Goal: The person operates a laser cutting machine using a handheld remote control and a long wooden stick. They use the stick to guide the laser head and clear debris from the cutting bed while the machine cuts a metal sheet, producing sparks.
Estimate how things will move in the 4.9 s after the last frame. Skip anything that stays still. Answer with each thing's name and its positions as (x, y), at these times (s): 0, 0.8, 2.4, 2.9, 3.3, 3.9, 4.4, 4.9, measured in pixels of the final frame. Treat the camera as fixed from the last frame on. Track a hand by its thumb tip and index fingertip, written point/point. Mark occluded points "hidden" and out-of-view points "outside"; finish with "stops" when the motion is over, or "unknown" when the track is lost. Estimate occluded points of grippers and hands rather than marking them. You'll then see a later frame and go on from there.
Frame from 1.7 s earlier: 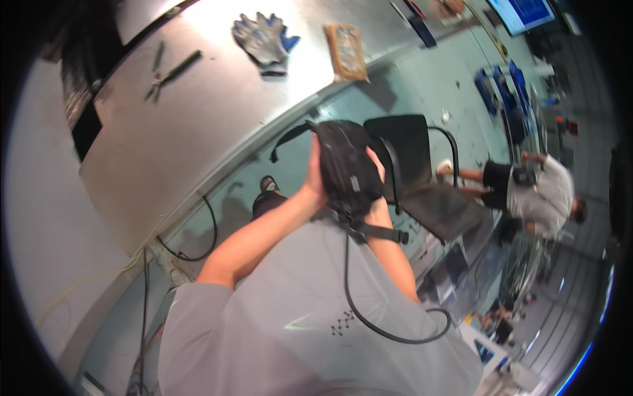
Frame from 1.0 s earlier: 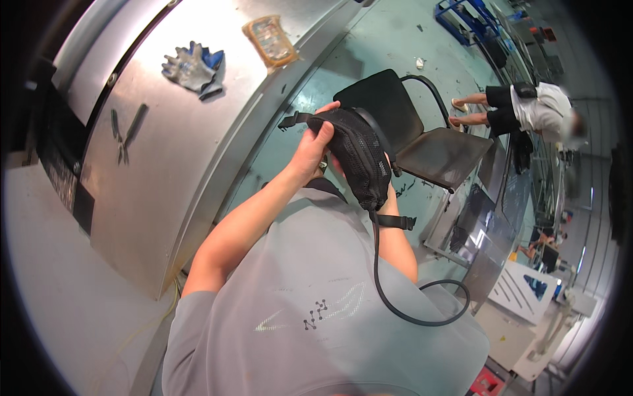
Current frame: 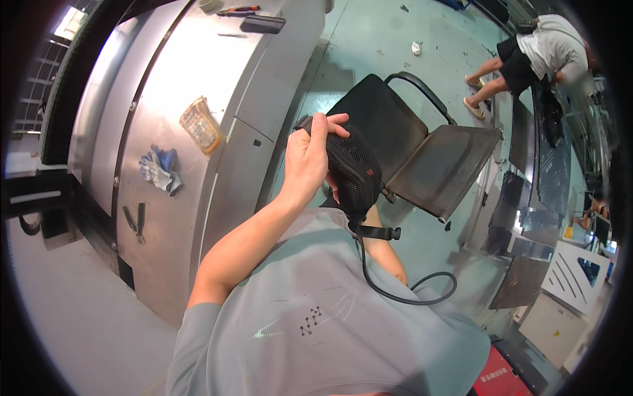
black waist bag: (354, 170) (402, 129) (338, 262) hidden hidden hidden hidden hidden
left hand: (319, 112)/(343, 141) (403, 88)/(400, 110) (354, 265)/(363, 251) (256, 274)/(256, 278) (296, 283)/(301, 286) (325, 303)/(333, 304) (290, 316)/(290, 308) (263, 299)/(263, 287)
right hand: (344, 169)/(339, 158) (320, 195)/(308, 194) (366, 243)/(367, 247) (362, 291)/(364, 293) (393, 290)/(395, 291) (432, 237)/(431, 239) (401, 152)/(396, 171) (242, 244)/(248, 247)

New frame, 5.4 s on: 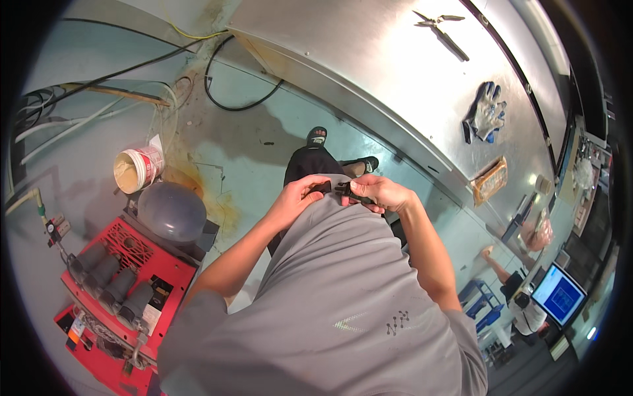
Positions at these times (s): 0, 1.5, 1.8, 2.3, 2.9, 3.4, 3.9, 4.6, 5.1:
orange remote control in plastic wrap: (490, 181) (491, 178) (485, 169) (483, 137) (482, 182) (505, 235) (483, 281) (479, 276) (514, 260)
left hand: (322, 196)/(328, 183) (368, 126)/(369, 120) (444, 149)/(441, 141) (479, 128)/(474, 117) (485, 166)/(482, 166) (512, 226)/(510, 222) (487, 275)/(483, 274) (481, 267)/(480, 268) (517, 253)/(516, 252)
right hand: (349, 185)/(346, 203) (470, 174)/(490, 191) (471, 170)/(472, 168) (478, 155)/(491, 132) (474, 193)/(481, 180) (497, 243)/(496, 228) (475, 285)/(475, 277) (456, 298)/(450, 295) (495, 280)/(493, 277)

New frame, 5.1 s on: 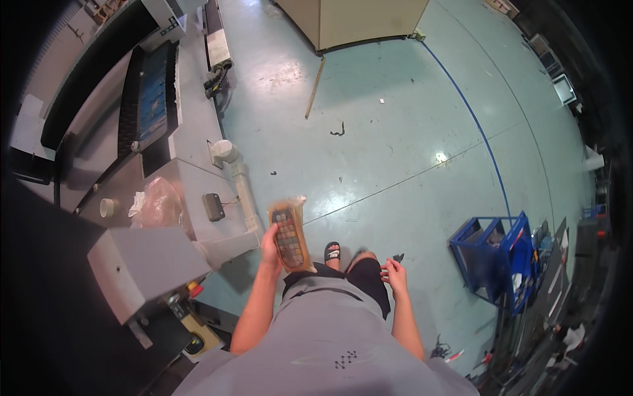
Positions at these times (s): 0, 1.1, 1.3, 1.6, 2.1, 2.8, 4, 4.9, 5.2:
orange remote control in plastic wrap: (290, 237) (312, 97) (333, 98) (361, 79) (383, 84) (434, 213) (296, 380) (167, 347) (143, 329)
long bamboo stick: (315, 87) (315, 87) (315, 87) (325, 89) (343, 60) (335, 140) (182, 330) (92, 228) (86, 239)
left hand: (273, 225)/(284, 221) (301, 100)/(306, 103) (322, 102)/(325, 108) (351, 87)/(354, 92) (380, 93)/(376, 93) (445, 220)/(434, 220) (289, 395)/(284, 387) (161, 350)/(162, 346) (138, 333)/(140, 327)
right hand: (387, 261)/(386, 258) (334, 79)/(334, 79) (336, 79)/(336, 79) (339, 79)/(336, 79) (362, 53)/(354, 54) (357, 114)/(356, 110) (231, 340)/(233, 335) (132, 265)/(135, 261) (114, 261)/(116, 251)

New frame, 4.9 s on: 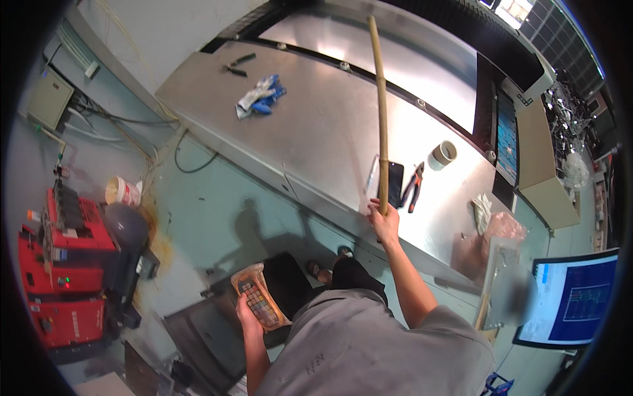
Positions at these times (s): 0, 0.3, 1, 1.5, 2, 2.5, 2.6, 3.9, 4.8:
orange remote control in plastic wrap: (260, 300) (239, 247) (200, 162) (195, 121) (197, 118) (197, 112) (196, 110) (189, 107) (188, 107)
long bamboo stick: (382, 114) (340, 101) (290, 71) (269, 74) (268, 77) (261, 77) (260, 77) (257, 77) (262, 75)
left hand: (242, 294)/(249, 290) (221, 243)/(231, 238) (188, 155)/(196, 154) (190, 112)/(196, 113) (192, 109)/(197, 110) (195, 101)/(199, 104) (194, 101)/(199, 103) (189, 98)/(194, 100) (188, 97)/(193, 100)
right hand: (372, 203)/(371, 200) (348, 168)/(356, 162) (296, 111)/(304, 104) (251, 120)/(266, 112) (248, 124)/(262, 113) (237, 123)/(252, 113) (235, 124)/(250, 114) (233, 122)/(247, 114) (244, 116)/(258, 109)

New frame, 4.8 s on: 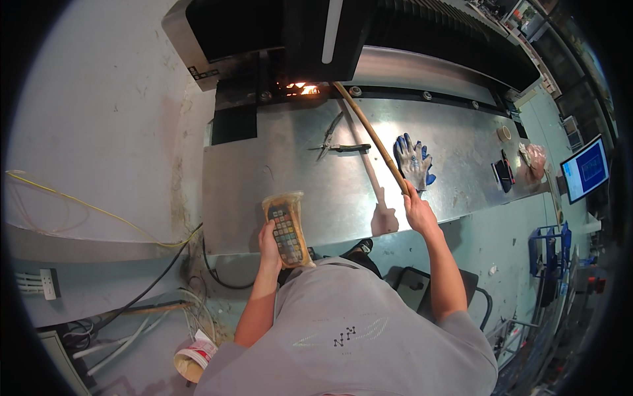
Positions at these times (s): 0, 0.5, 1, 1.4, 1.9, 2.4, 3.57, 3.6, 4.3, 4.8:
orange remote control in plastic wrap: (287, 233) (294, 232) (297, 235) (317, 230) (342, 230) (313, 238) (283, 236) (283, 236) (292, 231) (306, 234)
long bamboo stick: (375, 139) (380, 136) (390, 127) (400, 122) (423, 149) (359, 153) (360, 149) (360, 149) (359, 139) (359, 153)
left hand: (272, 221)/(281, 218) (278, 220)/(289, 218) (281, 224)/(292, 220) (302, 218)/(311, 216) (327, 219)/(336, 217) (296, 226)/(306, 222) (268, 225)/(280, 221) (268, 225)/(279, 222) (278, 218)/(289, 216) (295, 220)/(305, 218)
right hand: (406, 197)/(407, 180) (413, 191)/(413, 176) (429, 174)/(427, 161) (441, 162)/(436, 152) (462, 217)/(457, 205) (394, 216)/(391, 200) (377, 207)/(380, 194) (377, 206)/(380, 193) (377, 201)/(381, 188) (370, 209)/(373, 193)

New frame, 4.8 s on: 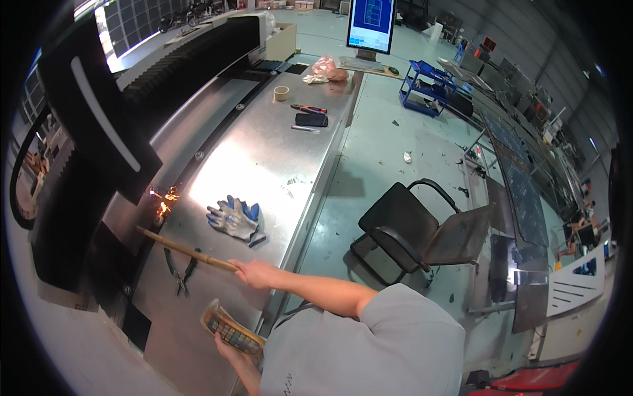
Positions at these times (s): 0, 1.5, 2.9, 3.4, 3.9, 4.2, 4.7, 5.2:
orange remote control in plastic wrap: (233, 332) (211, 330) (197, 327) stops
long bamboo stick: (190, 251) (157, 216) (121, 195) (121, 196) (121, 195) (125, 196) (130, 196) (133, 200)
left hand: (215, 333)/(221, 323) (196, 332)/(199, 325) (183, 330)/(186, 322) stops
right hand: (239, 273)/(231, 260) (204, 239)/(195, 222) (150, 213)/(147, 199) (150, 214)/(148, 200) (151, 213)/(149, 200) (154, 216)/(151, 201) (161, 215)/(157, 201) (167, 221)/(164, 205)

